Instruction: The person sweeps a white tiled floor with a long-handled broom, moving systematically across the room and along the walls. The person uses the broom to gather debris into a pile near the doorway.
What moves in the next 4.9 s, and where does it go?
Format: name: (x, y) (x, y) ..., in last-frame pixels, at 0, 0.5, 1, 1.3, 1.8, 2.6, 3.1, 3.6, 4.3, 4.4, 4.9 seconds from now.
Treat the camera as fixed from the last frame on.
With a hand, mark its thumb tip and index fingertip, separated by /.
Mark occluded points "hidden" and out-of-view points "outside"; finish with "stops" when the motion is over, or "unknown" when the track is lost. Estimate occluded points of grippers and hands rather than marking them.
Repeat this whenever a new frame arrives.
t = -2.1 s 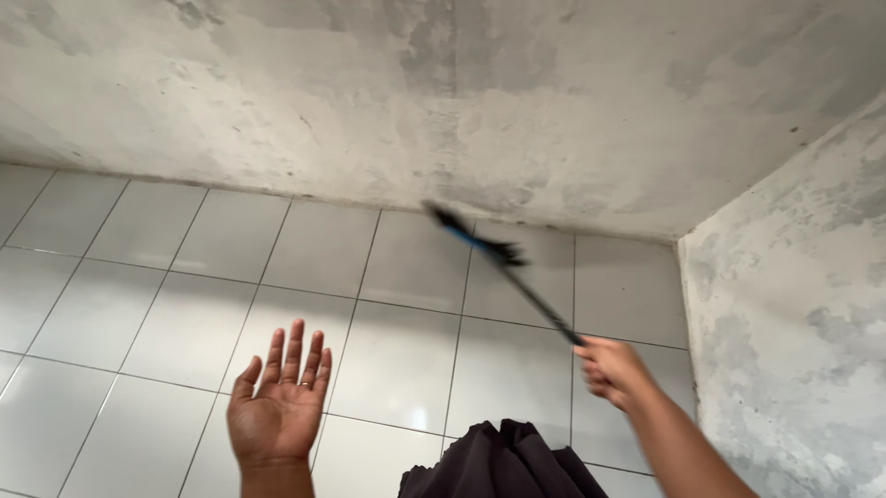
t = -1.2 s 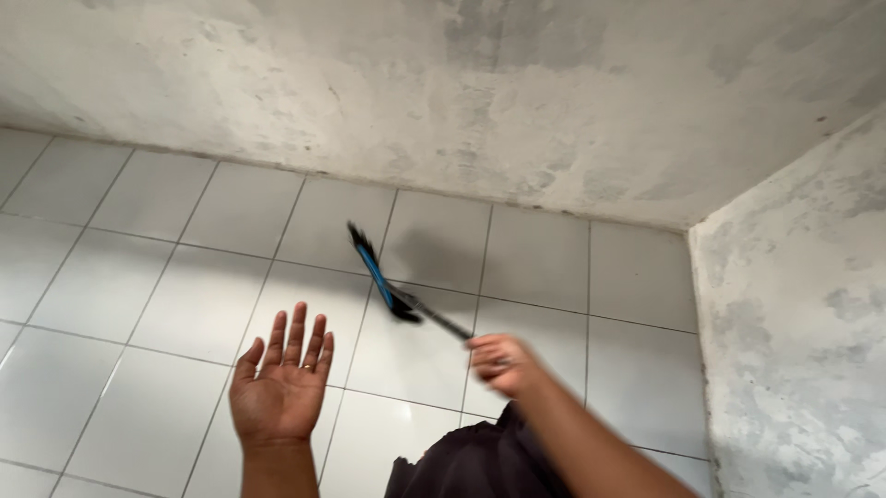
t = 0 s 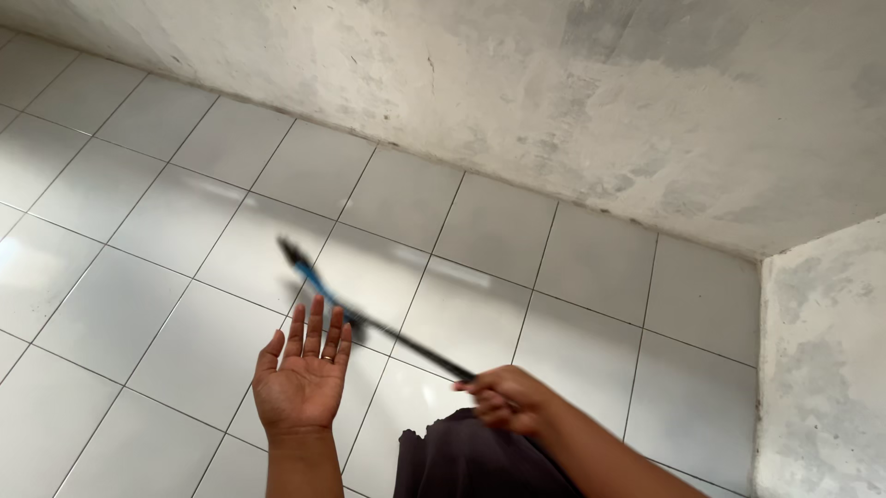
long-handled broom with blue head and black bristles: (353, 317) (627, 301) (525, 254) (422, 275) (584, 287) (358, 287) (565, 258) (437, 268) (377, 257) (351, 264) (427, 203)
left hand: (281, 335)/(302, 307) (300, 326)/(321, 299) (263, 355)/(287, 328) (271, 357)/(293, 329) (275, 364)/(296, 331) (203, 366)/(226, 336) (230, 353)/(252, 329) (264, 322)/(282, 298) (225, 336)/(241, 313) (210, 340)/(227, 317) (187, 355)/(206, 335)
right hand: (472, 388)/(460, 390) (619, 378)/(622, 375) (546, 336)/(547, 339) (501, 346)/(502, 331) (583, 345)/(578, 349) (472, 342)/(475, 333) (576, 303)/(581, 303) (528, 317)/(528, 307) (423, 311)/(425, 306) (424, 293)/(424, 286) (443, 244)/(447, 243)

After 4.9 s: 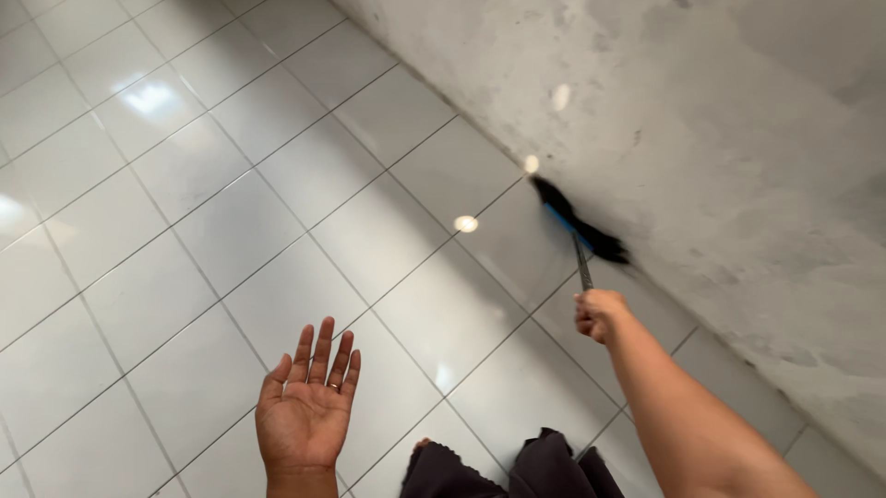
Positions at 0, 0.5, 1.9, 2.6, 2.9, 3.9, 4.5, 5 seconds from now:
long-handled broom with blue head and black bristles: (579, 241) (403, 281) (410, 228) (326, 365) (284, 321) (318, 328) (543, 222) (556, 232)
left hand: (288, 361)/(310, 331) (262, 345)/(286, 316) (204, 361)/(227, 327) (145, 414)/(179, 371) (127, 430)/(162, 385) (158, 406)/(190, 365) (200, 374)/(228, 337) (184, 381)/(209, 346)
right hand: (576, 294)/(584, 297) (487, 337)/(486, 327) (522, 317)/(515, 324) (362, 430)/(362, 431) (408, 374)/(402, 377) (400, 378)/(401, 390) (568, 326)/(569, 325) (545, 283)/(546, 281)

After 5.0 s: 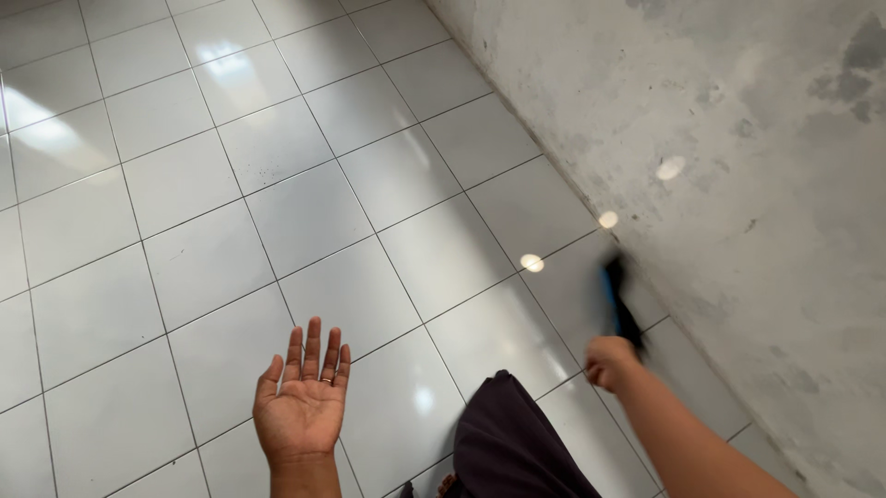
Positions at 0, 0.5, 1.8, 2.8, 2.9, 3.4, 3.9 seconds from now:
long-handled broom with blue head and black bristles: (616, 307) (352, 296) (337, 248) (289, 239) (229, 257) (399, 148) (552, 174)
left hand: (280, 357)/(299, 328) (273, 351)/(289, 324) (216, 336)/(236, 310) (117, 254)/(146, 237) (94, 255)/(126, 238) (158, 239)/(186, 225) (234, 178)/(252, 174)
right hand: (592, 352)/(595, 351) (432, 331)/(431, 335) (437, 282)/(449, 279) (300, 310)/(302, 309) (286, 281)/(282, 280) (484, 240)/(493, 232) (550, 221)/(552, 221)

